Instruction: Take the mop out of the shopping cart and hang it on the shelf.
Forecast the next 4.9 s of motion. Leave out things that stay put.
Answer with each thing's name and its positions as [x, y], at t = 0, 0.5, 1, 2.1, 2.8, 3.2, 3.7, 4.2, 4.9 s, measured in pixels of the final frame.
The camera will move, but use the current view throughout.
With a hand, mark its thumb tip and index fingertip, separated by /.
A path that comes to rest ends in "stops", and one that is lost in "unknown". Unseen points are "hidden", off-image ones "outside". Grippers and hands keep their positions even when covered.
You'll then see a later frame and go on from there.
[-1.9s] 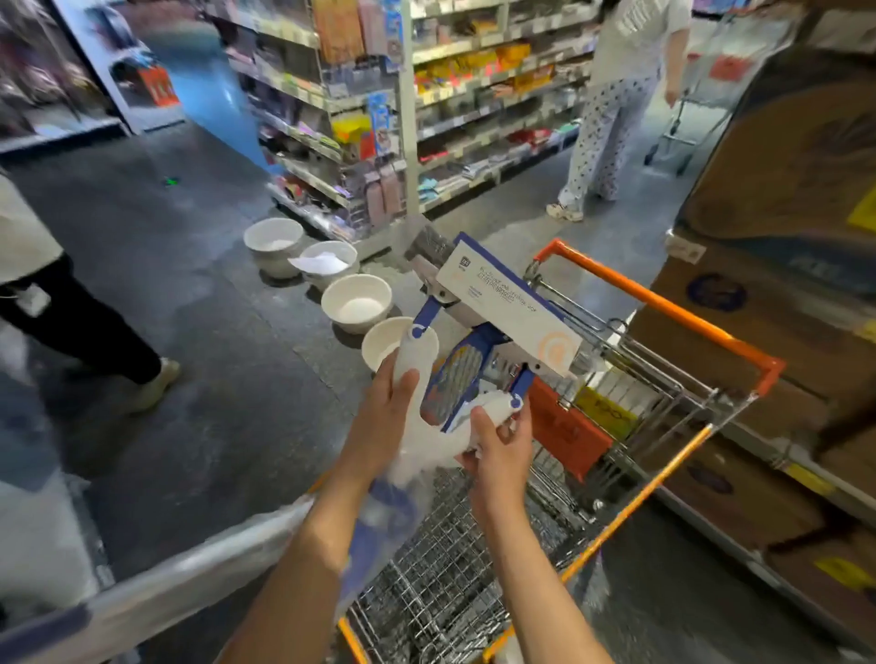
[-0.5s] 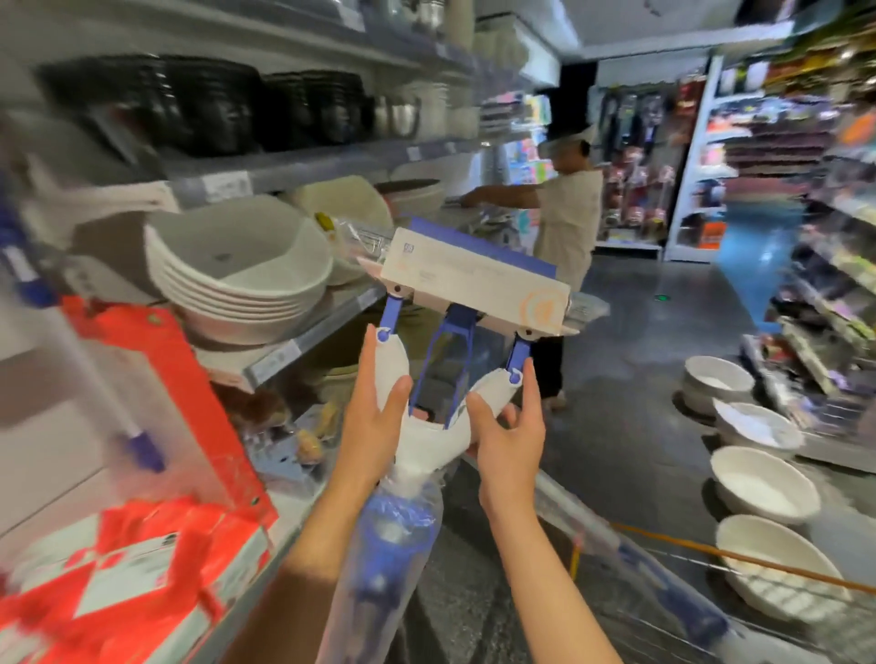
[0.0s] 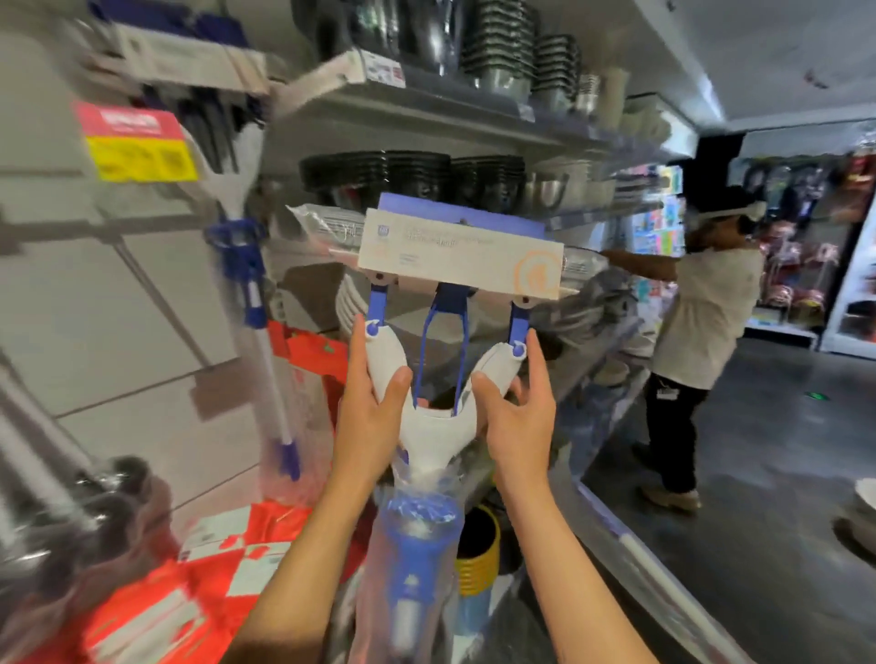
blue and white sponge mop: [435, 435] [255, 343] [260, 281] [337, 183] [328, 147] [323, 150] [303, 151] [273, 160] [253, 177]
left hand: [405, 366]/[366, 312] [219, 281]/[145, 217] [225, 223]/[140, 149] [292, 130]/[235, 52] [285, 83]/outside [275, 86]/[217, 3] [256, 81]/[203, 9] [242, 94]/[169, 43] [212, 124]/[158, 78]
right hand: [478, 378]/[528, 330] [310, 276]/[351, 224] [308, 229]/[344, 179] [339, 137]/[367, 89] [333, 94]/[367, 46] [327, 96]/[366, 49] [304, 91]/[325, 52] [280, 107]/[298, 76] [264, 130]/[278, 101]

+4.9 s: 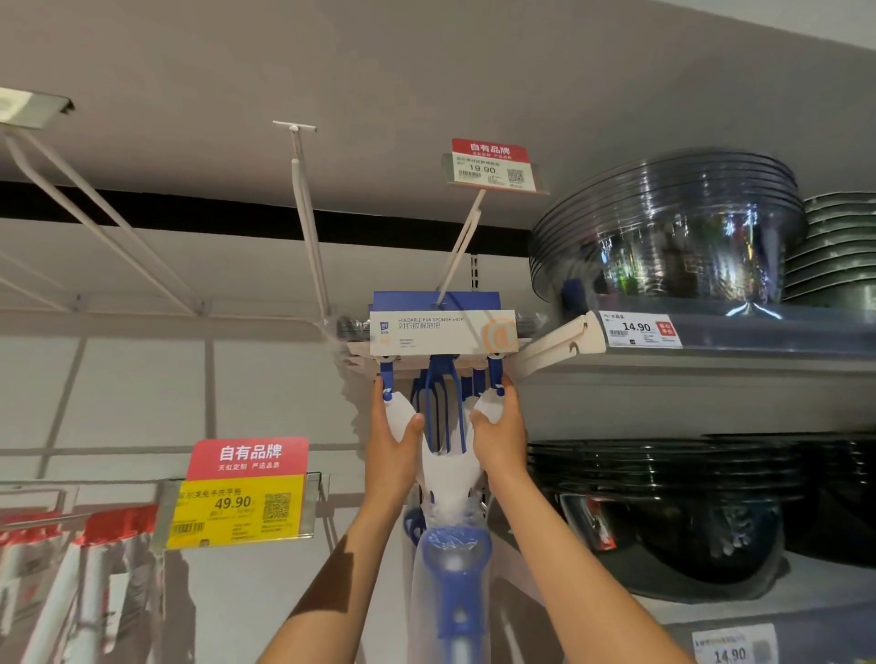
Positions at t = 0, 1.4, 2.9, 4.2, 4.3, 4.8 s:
blue and white sponge mop: [449, 474] [438, 536] stops
left hand: [418, 411]/[377, 373] outside/[498, 656] unknown
right hand: [477, 410]/[501, 376] outside/[642, 644] unknown

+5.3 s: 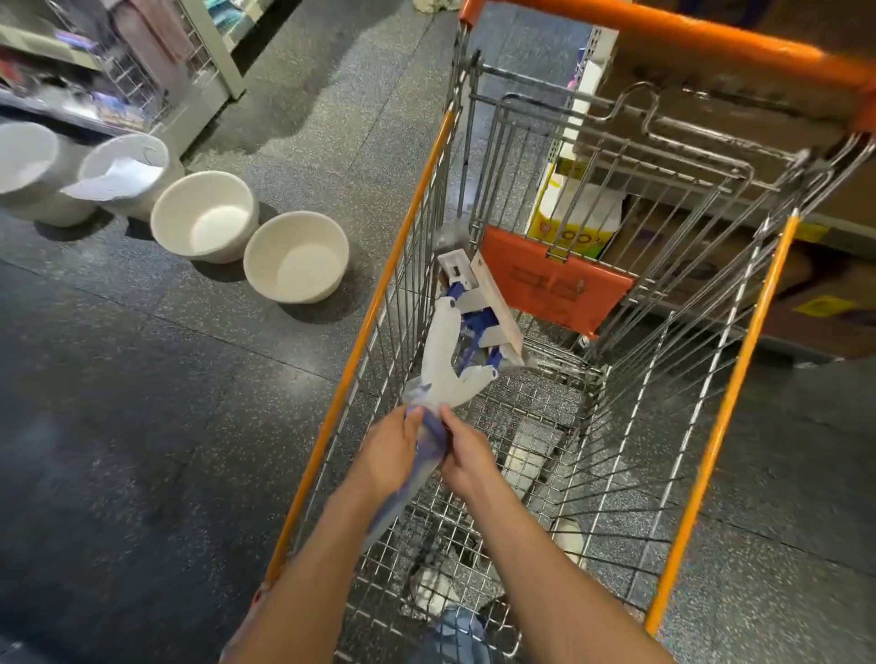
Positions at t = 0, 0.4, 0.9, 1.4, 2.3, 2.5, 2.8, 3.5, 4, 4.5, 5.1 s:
blue and white sponge mop: [438, 386] [483, 365] [501, 368] [373, 506] hidden hidden hidden hidden hidden hidden hidden
left hand: [421, 407]/[436, 425] [442, 393]/[462, 410] [417, 425]/[467, 465] outside/[326, 605] unknown
right hand: [435, 412]/[425, 413] [470, 392]/[460, 396] [511, 399]/[509, 417] [462, 433]/[435, 414] unknown

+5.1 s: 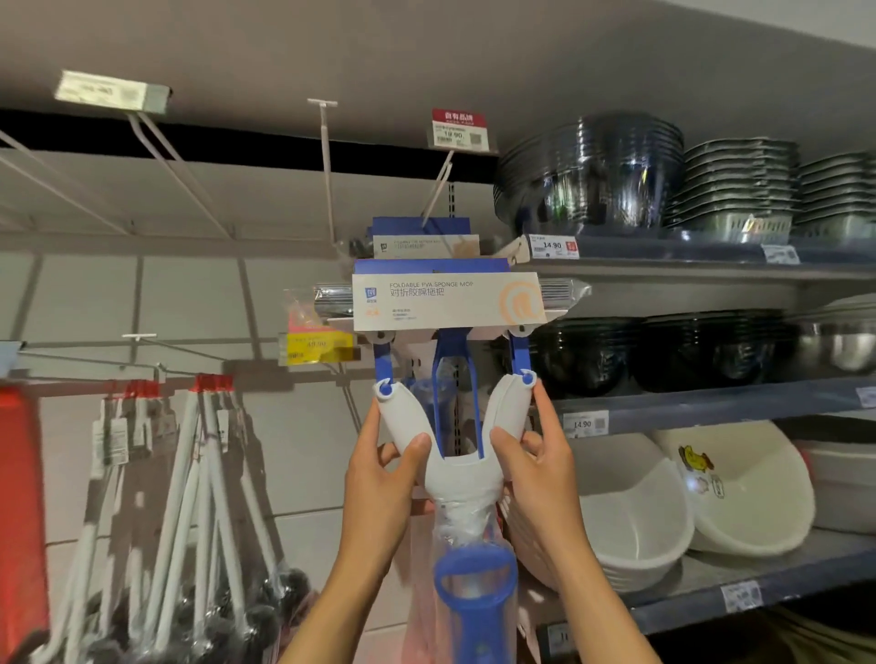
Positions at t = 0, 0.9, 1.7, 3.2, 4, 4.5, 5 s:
blue and white sponge mop: [463, 479] [449, 352] [474, 345] [468, 333] [453, 331] [441, 341] [435, 343]
left hand: [424, 438]/[394, 386] [424, 319]/[383, 271] [437, 314]/[397, 263] [434, 302]/[398, 263] [421, 300]/[390, 269] [414, 313]/[386, 284] [411, 322]/[388, 300]
right hand: [489, 430]/[530, 374] [488, 319]/[525, 276] [494, 313]/[529, 270] [489, 298]/[520, 259] [467, 298]/[494, 263] [456, 312]/[483, 280] [453, 318]/[479, 295]

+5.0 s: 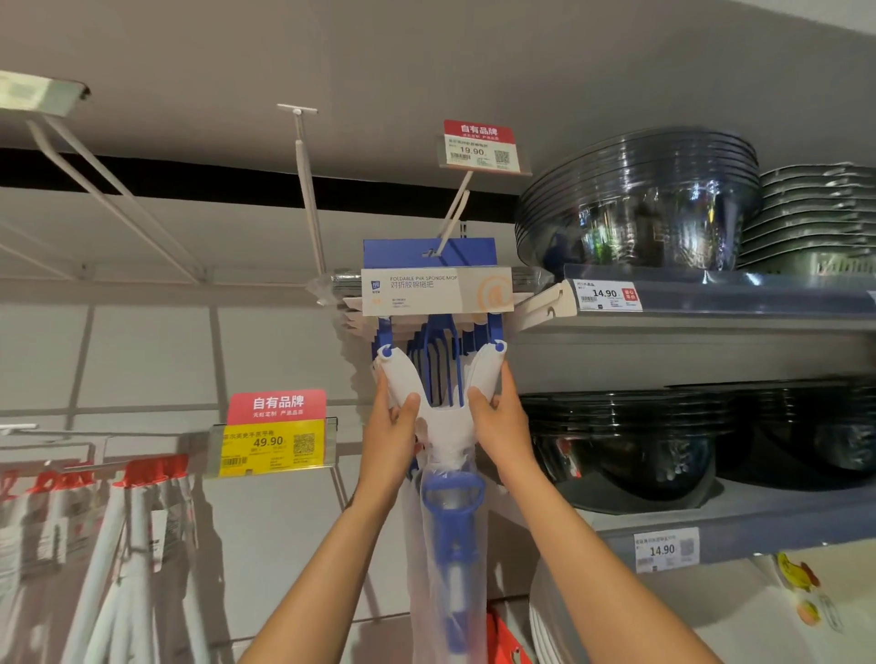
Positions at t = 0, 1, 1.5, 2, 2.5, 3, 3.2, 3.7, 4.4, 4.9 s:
blue and white sponge mop: [446, 427] [388, 521] stops
left hand: [413, 395]/[384, 364] outside/[465, 584] outside unknown
right hand: [469, 388]/[502, 357] outside/[571, 602] outside unknown

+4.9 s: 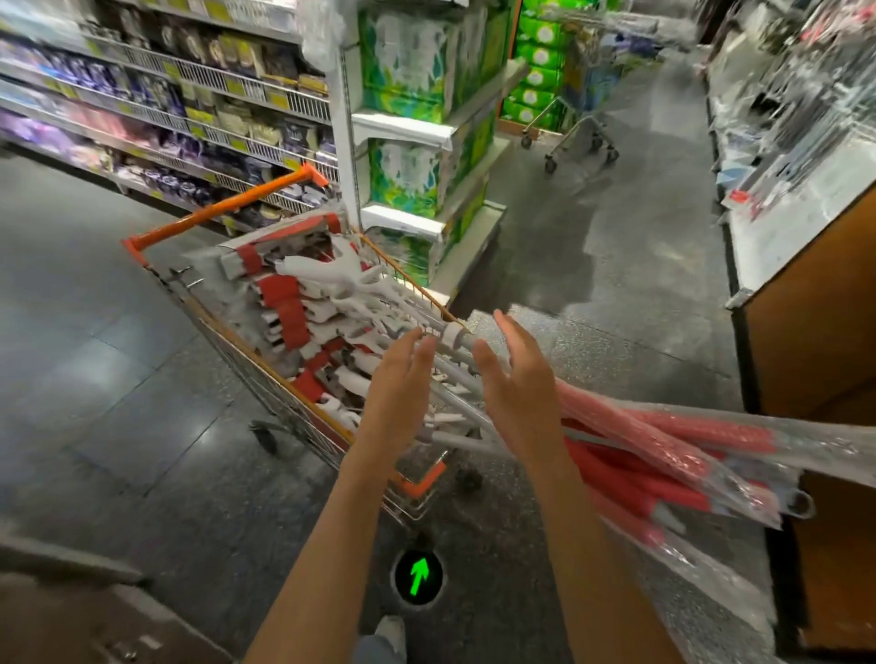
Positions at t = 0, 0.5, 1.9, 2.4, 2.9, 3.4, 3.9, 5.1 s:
red and white sponge mop: [404, 304] [404, 304] [423, 238] [574, 231] outside outside hidden hidden
left hand: [430, 335]/[425, 323] [401, 292]/[406, 297] [433, 222]/[446, 227] [591, 236]/[613, 251] outside unknown
right hand: [473, 332]/[493, 308] [436, 302]/[447, 290] [476, 251]/[487, 285] [649, 300]/[636, 346] outside unknown

